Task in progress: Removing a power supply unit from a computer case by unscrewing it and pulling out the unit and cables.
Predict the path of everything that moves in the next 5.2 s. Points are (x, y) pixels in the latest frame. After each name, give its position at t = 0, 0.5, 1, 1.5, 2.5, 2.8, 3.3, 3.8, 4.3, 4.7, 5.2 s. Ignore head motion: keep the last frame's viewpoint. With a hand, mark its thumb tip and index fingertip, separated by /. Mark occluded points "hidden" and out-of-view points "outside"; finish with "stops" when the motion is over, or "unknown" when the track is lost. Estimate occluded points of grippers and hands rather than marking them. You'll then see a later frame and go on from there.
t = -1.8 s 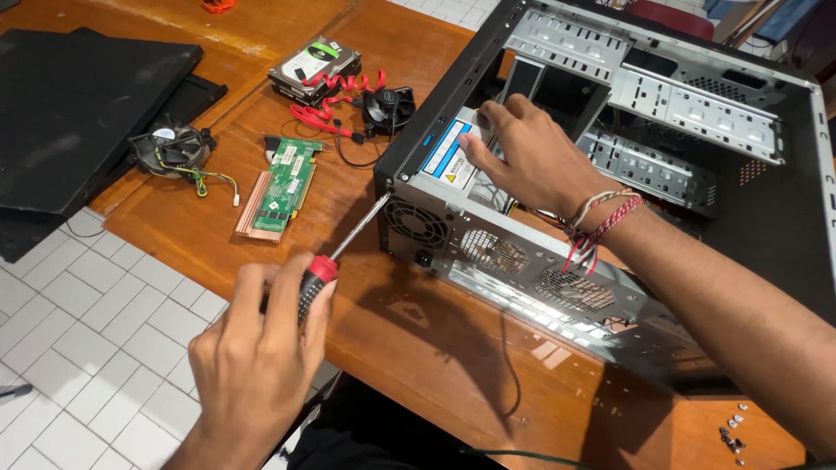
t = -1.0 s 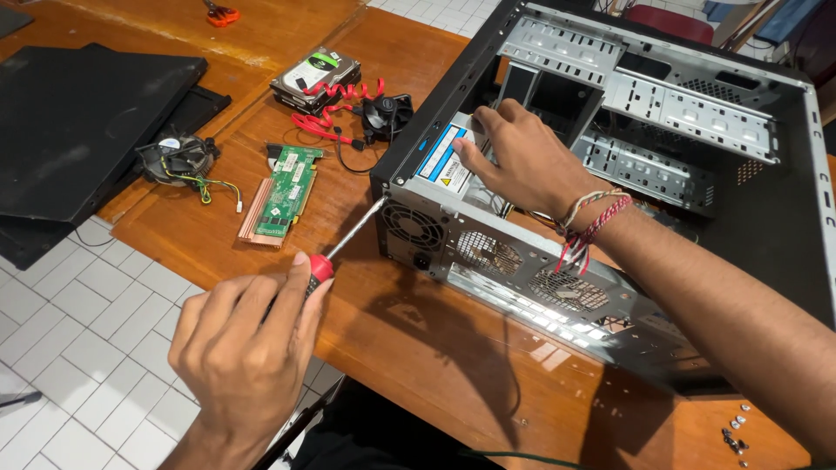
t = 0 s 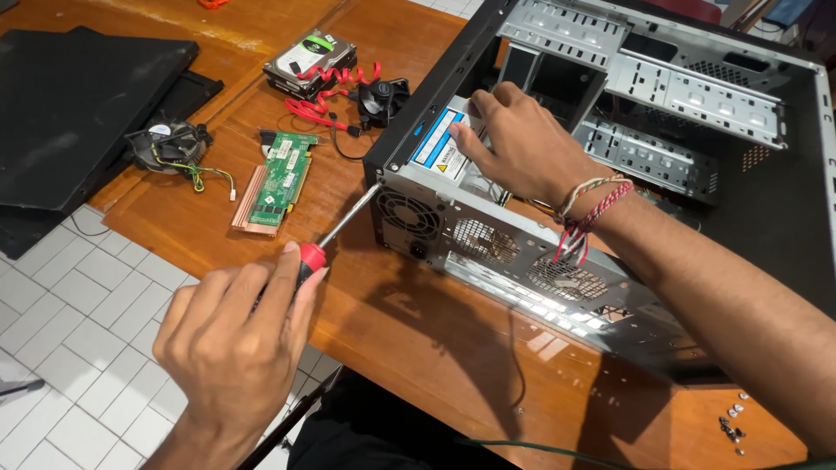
red and black screwdriver: (311, 257) (309, 257) (310, 258) (309, 258) (389, 305) (385, 305) (384, 298) (384, 299) (329, 282) (293, 243) (311, 232)
left hand: (325, 260)/(294, 252) (311, 270)/(300, 263) (323, 260)/(296, 255) (321, 262)/(295, 259) (394, 309)/(401, 322) (389, 308)/(401, 323) (393, 306)/(413, 307) (390, 318)/(386, 294) (338, 309)/(348, 277) (298, 265)/(295, 224) (302, 256)/(306, 216)
right hand: (452, 126)/(475, 123) (452, 128)/(475, 125) (453, 127)/(474, 121) (453, 128)/(473, 120) (444, 147)/(462, 104) (444, 147)/(461, 103) (442, 146)/(459, 103) (435, 149)/(454, 109) (444, 135)/(462, 92) (443, 160)/(451, 129) (542, 135)/(557, 87)

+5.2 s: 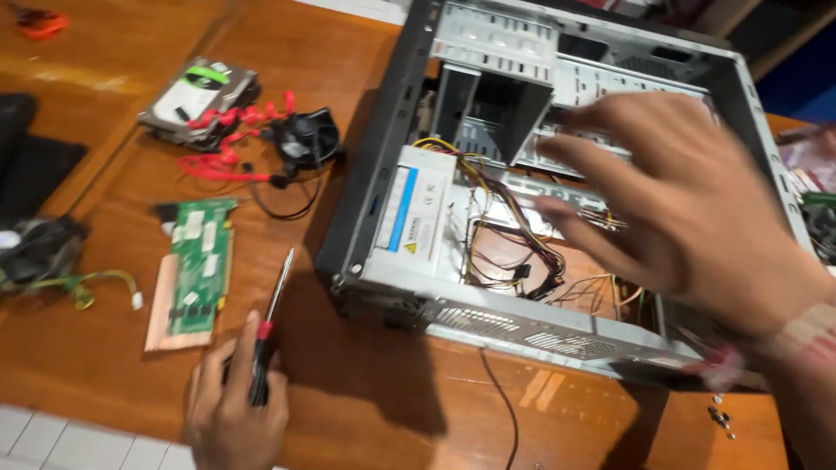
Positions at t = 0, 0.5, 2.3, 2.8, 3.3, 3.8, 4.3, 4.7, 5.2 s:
red and black screwdriver: (265, 332) (305, 299) hidden hidden (300, 314) (325, 306) (327, 299) (312, 304) (312, 304)
right hand: (541, 210)/(547, 150) (731, 339)/(745, 365) (792, 332)/(766, 371) (762, 340)/(742, 358) (761, 344)/(735, 344) (791, 351)/(741, 340) (769, 338)/(731, 348) (711, 331)/(704, 328) (491, 235)/(485, 185)

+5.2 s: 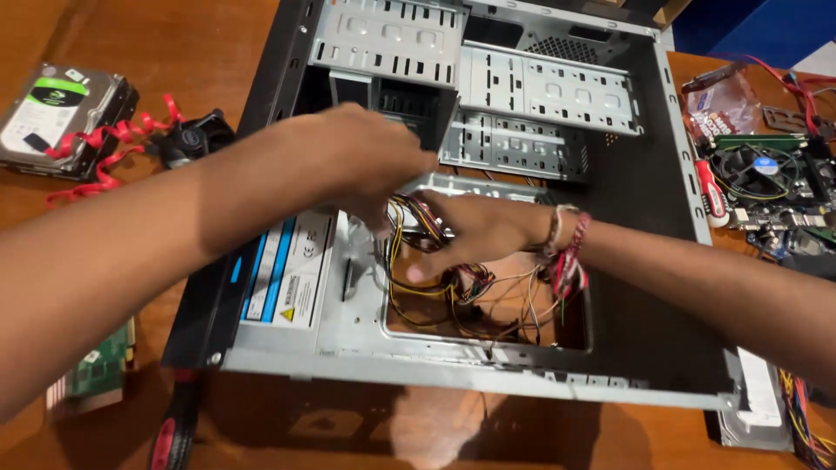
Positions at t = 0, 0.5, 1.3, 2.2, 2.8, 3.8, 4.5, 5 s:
multicolored power supply cable bundle: (415, 219) (429, 185) (459, 97) outside (504, 10) (484, 30) (479, 118) (459, 147)
left hand: (377, 242)/(416, 186) (404, 194)/(409, 186) (441, 118)/(451, 62) outside outside/(393, 0) outside/(417, 33) (478, 136)/(465, 14) (481, 238)/(439, 47)
right hand: (385, 279)/(398, 198) (420, 224)/(436, 220) (512, 115)/(497, 71) (492, 77)/(498, 9) (503, 124)/(455, 55) (445, 100)/(441, 82) (441, 160)/(437, 139) (426, 169)/(460, 74)

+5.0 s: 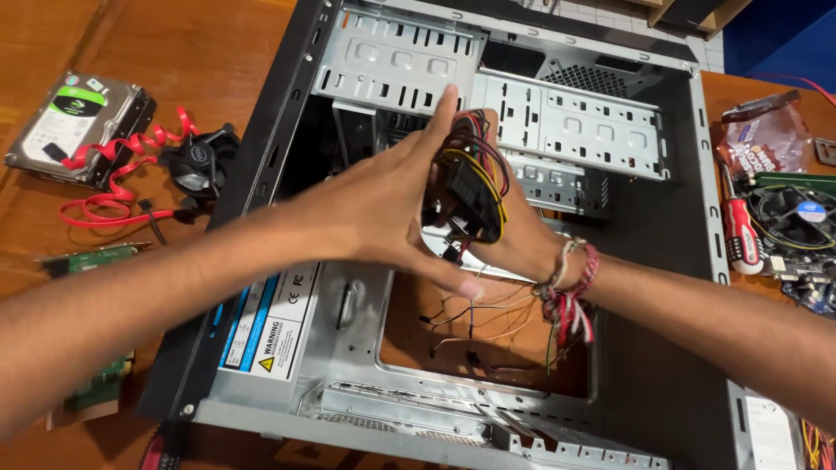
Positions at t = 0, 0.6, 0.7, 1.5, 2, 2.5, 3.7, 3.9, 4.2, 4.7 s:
multicolored power supply cable bundle: (466, 183) (423, 186) (420, 204) (409, 180) (390, 184) hidden (336, 224) (337, 221) (333, 216) (354, 243)
left hand: (475, 298)/(447, 86) (415, 223)/(453, 147) (400, 238)/(431, 153) (411, 219)/(367, 233) (380, 248)/(338, 255) (375, 206)/(380, 183) (357, 184)/(325, 190) (338, 166)/(317, 187) (345, 168)/(329, 177) (388, 241)/(406, 215)
right hand: (429, 205)/(470, 112) (415, 217)/(410, 204) (399, 235)/(398, 232) (383, 247)/(375, 249) (373, 258)/(353, 237) (374, 260)/(353, 244) (365, 218)/(357, 214) (354, 226)/(342, 207) (379, 248)/(360, 204) (459, 267)/(454, 254)

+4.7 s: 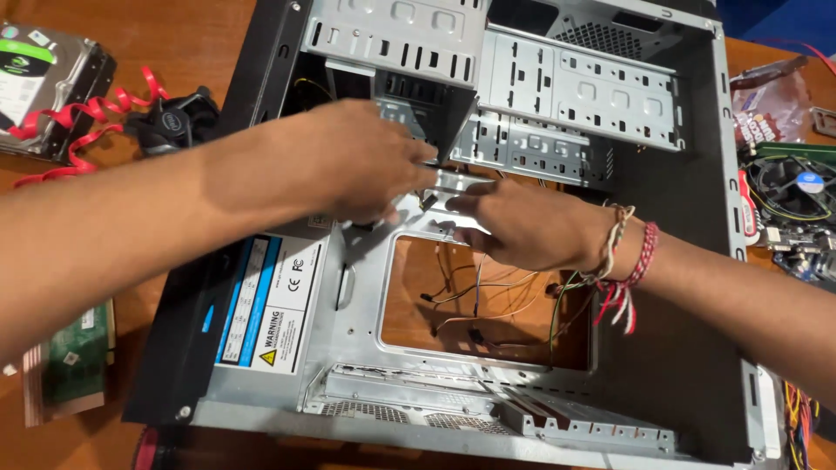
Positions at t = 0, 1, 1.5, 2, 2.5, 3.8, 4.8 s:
multicolored power supply cable bundle: (359, 222) (328, 201) (315, 193) (317, 144) stops
thin front panel wires: (516, 298) (516, 298) (529, 300) (550, 301) (559, 302) (567, 222) (572, 194)
left hand: (392, 218)/(409, 189) (284, 164)/(282, 130) (298, 166)/(306, 159) (323, 156)/(315, 179) (388, 180)/(395, 172) (507, 269)/(511, 289) (557, 272)/(559, 280)
right hand: (467, 245)/(460, 231) (527, 285)/(494, 200) (570, 309)/(526, 280) (581, 334)/(552, 318) (573, 296)/(577, 301) (574, 172)/(569, 155) (563, 154)/(562, 159)

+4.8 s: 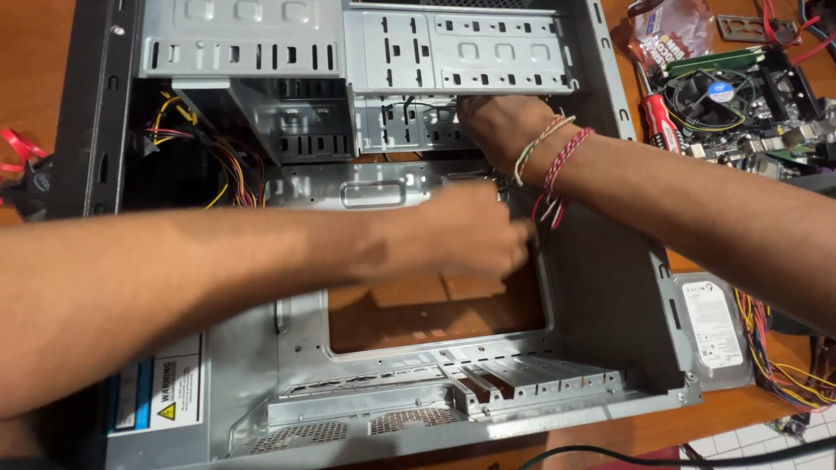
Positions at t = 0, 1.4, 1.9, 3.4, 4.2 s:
open computer case: (372, 222) (351, 231) (367, 238) (409, 284) (457, 270)
thin front panel wires: (486, 163) (492, 139) (485, 144) (424, 298) (424, 298)
left hand: (490, 244)/(493, 252) (469, 444)/(447, 376) (397, 413)/(402, 429) outside/(110, 419) outside/(131, 386)
right hand: (479, 123)/(481, 128) (516, 139)/(528, 155) (530, 164)/(498, 170) (657, 184)/(618, 78) (683, 163)/(646, 76)

